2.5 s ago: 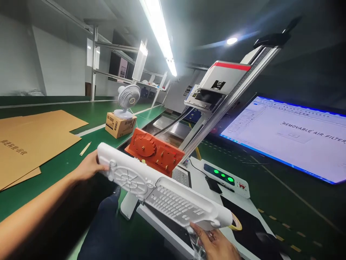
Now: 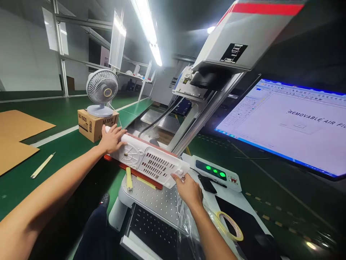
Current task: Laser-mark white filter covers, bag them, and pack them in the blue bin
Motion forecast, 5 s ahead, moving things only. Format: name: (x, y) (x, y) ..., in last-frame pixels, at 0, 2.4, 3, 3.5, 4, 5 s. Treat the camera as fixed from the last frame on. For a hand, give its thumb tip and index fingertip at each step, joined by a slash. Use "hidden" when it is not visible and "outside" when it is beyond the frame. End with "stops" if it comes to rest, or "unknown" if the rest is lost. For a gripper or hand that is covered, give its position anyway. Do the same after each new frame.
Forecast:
clear plastic bag: (189, 230) hidden outside outside outside outside
left hand: (125, 142)/(125, 130) (74, 172)/(82, 165) (79, 167)/(82, 163) (76, 171)/(82, 164) stops

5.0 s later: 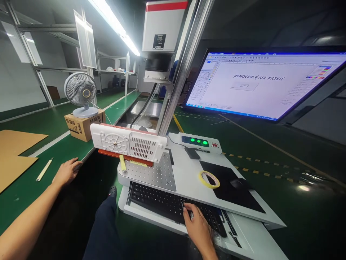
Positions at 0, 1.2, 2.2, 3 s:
right hand: (186, 209)/(184, 206) (182, 208)/(186, 218) stops

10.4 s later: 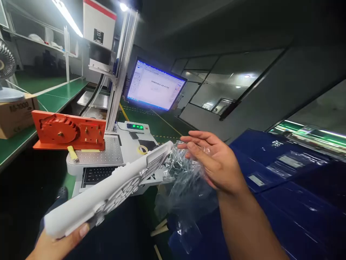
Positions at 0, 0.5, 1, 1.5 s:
white plastic filter cover: (114, 189) (141, 178) (153, 178) (156, 183)
clear plastic bag: (185, 191) (165, 200) (170, 185) (176, 166)
left hand: (90, 215)/(91, 194) (144, 208)/(140, 176) (153, 210)/(146, 187) (146, 210)/(142, 196)
right hand: (186, 141)/(188, 134) (155, 140)/(165, 129) (183, 125)/(194, 119) (198, 114)/(217, 110)

